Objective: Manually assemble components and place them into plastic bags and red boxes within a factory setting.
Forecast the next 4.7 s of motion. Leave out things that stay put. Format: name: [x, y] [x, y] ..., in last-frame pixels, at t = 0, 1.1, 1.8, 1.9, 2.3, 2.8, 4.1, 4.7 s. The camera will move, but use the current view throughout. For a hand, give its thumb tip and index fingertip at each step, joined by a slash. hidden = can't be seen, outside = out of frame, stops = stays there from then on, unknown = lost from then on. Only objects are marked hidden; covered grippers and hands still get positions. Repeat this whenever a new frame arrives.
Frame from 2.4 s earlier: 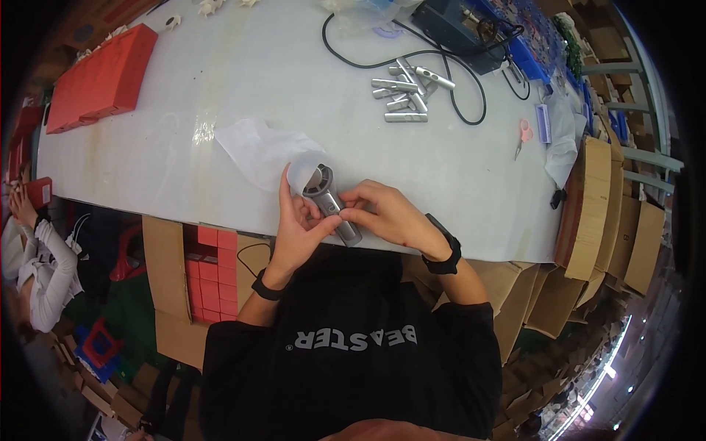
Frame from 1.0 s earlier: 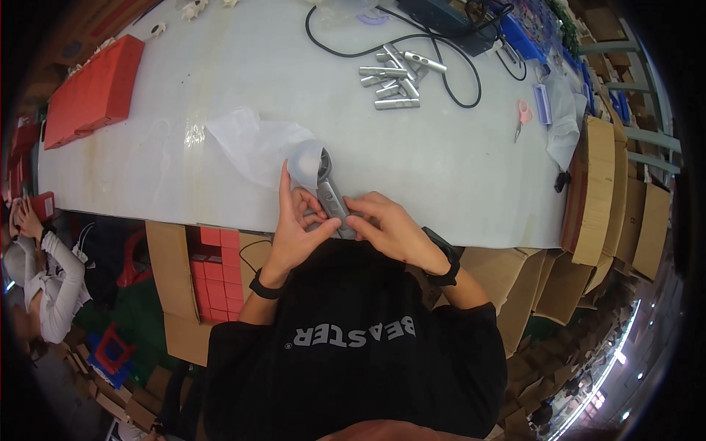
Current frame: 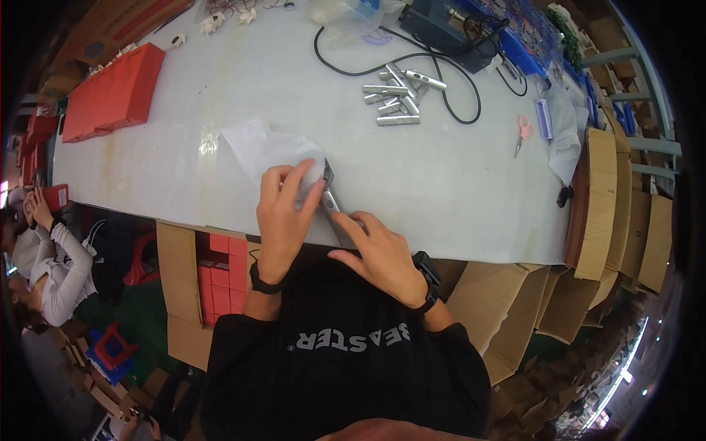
grey handheld fan: [333, 205] [336, 186] [344, 193] [344, 194] [324, 204] [317, 223] [306, 204] [304, 238]
translucent white plastic bag: [272, 154] [325, 190] [337, 192] [337, 191] [315, 202] [311, 221] [300, 202] [301, 233]
left hand: [309, 181]/[306, 162] [380, 251]/[388, 240] [377, 278]/[385, 276] [356, 272]/[366, 271] [323, 203]/[332, 189] [325, 235]/[335, 202] [308, 207]/[322, 190] [293, 242]/[329, 230]
right hand: [336, 254]/[339, 213] [375, 232]/[390, 215] [360, 229]/[368, 193] [362, 233]/[366, 202] [352, 239]/[344, 214] [349, 268]/[342, 235] [338, 252]/[332, 225] [342, 273]/[333, 275]

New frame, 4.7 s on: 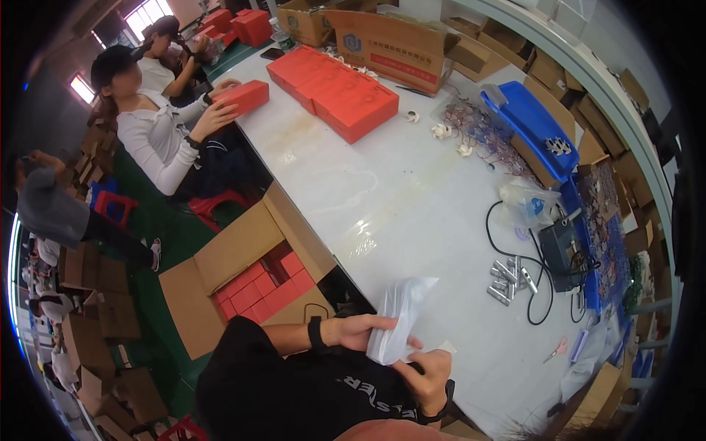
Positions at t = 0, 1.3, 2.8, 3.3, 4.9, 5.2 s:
grey handheld fan: [394, 322] [313, 127] [318, 130] [318, 130] hidden hidden
translucent white plastic bag: [397, 318] [313, 124] [315, 129] stops
red fan box: hidden hidden [284, 265] [242, 259] [459, 343] [462, 343]
left hand: [396, 319]/[417, 330] [319, 126]/[316, 135] [292, 266]/[271, 258] [207, 265]/[216, 255] [448, 344]/[474, 325] [443, 354]/[471, 338]
right hand: [404, 361]/[404, 357] [429, 338]/[441, 327] [442, 343]/[451, 333] [435, 338]/[446, 328] [437, 376]/[473, 356] [442, 376]/[471, 359]

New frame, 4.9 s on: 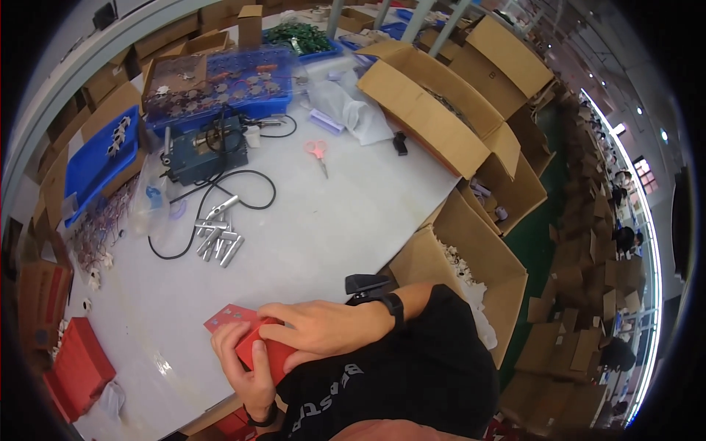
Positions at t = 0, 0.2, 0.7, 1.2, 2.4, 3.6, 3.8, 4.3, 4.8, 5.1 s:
red fan box: [254, 342] [251, 342] [245, 339] [250, 332] [242, 326] [253, 326] [254, 328] [246, 336] [240, 339] [234, 345]
left hand: [259, 345]/[236, 320] [268, 354]/[244, 334] [289, 363]/[252, 330] [303, 340]/[265, 304] [282, 333]/[244, 306] [294, 338]/[257, 311] [295, 347]/[260, 318] [280, 360]/[251, 330] [263, 366]/[238, 339] [266, 366]/[236, 346]
right hand: [290, 364]/[266, 331] [290, 362]/[269, 331] [292, 354]/[270, 327] [308, 317]/[278, 295] [291, 313]/[255, 286] [300, 312]/[272, 289] [303, 323]/[282, 295] [298, 323]/[270, 301] [268, 310]/[251, 277] [270, 328]/[245, 321]

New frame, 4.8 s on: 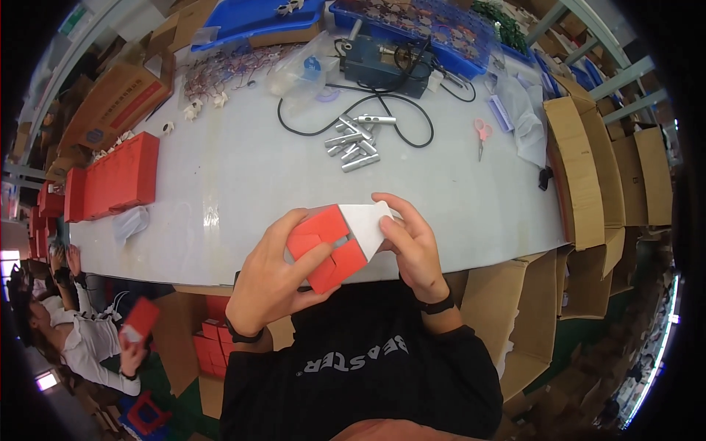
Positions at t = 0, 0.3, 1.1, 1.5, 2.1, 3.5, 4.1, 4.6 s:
red fan box: [329, 246] [321, 248] [328, 244] [336, 256] [332, 245] [347, 268] [297, 227] [302, 234]
left hand: [326, 283]/[331, 246] [330, 285]/[325, 251] [328, 283]/[340, 246] [334, 291]/[347, 263] [349, 284]/[338, 274] [341, 312]/[345, 243] [301, 258]/[304, 203] [306, 255]/[310, 208]
right hand: [376, 237]/[383, 198] [369, 254]/[359, 234] [374, 258]/[367, 237] [371, 230]/[357, 208] [377, 249]/[387, 223] [397, 287]/[387, 280] [379, 238]/[372, 233] [349, 255]/[344, 245]

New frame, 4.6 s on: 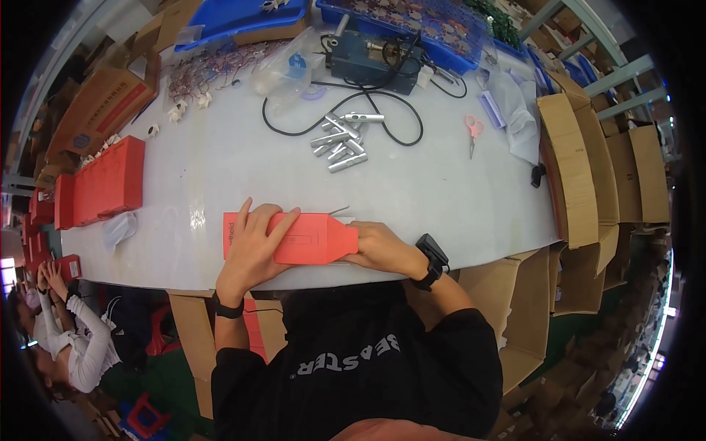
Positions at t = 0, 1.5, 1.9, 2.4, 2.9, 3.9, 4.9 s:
red fan box: [290, 238] [227, 218] [225, 217] [226, 215] [218, 209] stops
clear plastic tray: hidden [330, 230] [317, 232] [320, 209] stops
translucent white plastic bag: hidden [324, 229] [319, 230] [332, 228] [371, 264] [329, 255] [317, 264]
left hand: [296, 258]/[298, 210] [290, 255]/[284, 201] [300, 254]/[289, 203] [300, 245]/[289, 199] [303, 250]/[285, 205] [295, 273]/[293, 242] [264, 271]/[267, 261]
right hand: [339, 257]/[334, 247] [370, 246]/[368, 240] [356, 243]/[354, 238] [376, 228]/[386, 222] [420, 239]/[419, 236] [377, 265]/[378, 250] [364, 278]/[362, 254]

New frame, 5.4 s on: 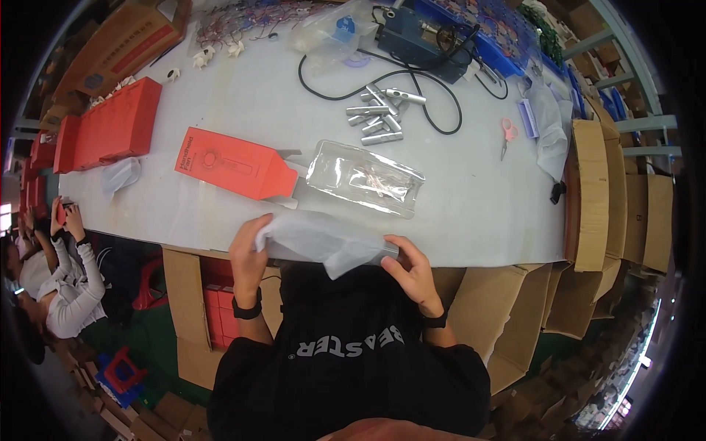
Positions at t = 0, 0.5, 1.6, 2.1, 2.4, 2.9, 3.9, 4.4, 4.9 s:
translucent white plastic bag: [322, 241] [288, 239] [307, 222] [304, 220] [304, 220] [305, 219] [288, 236] [299, 247] [361, 261]
grey handheld fan: [340, 241] [334, 243] [366, 236] [360, 237] [358, 237] [356, 247] [365, 255] [372, 254] [365, 273]
left hand: [268, 238]/[268, 219] [239, 241]/[219, 212] [331, 243]/[327, 213] [324, 232]/[323, 214] [319, 229]/[319, 210] [321, 231]/[326, 214] [338, 259]/[345, 247] [318, 270]/[343, 243] [359, 277]/[362, 243]
right hand: [379, 267]/[382, 241] [369, 260]/[369, 237] [376, 255]/[380, 241] [370, 260]/[374, 245] [368, 264]/[376, 246] [361, 275]/[372, 254] [378, 273]/[391, 244] [394, 262]/[405, 235] [348, 294]/[366, 260]

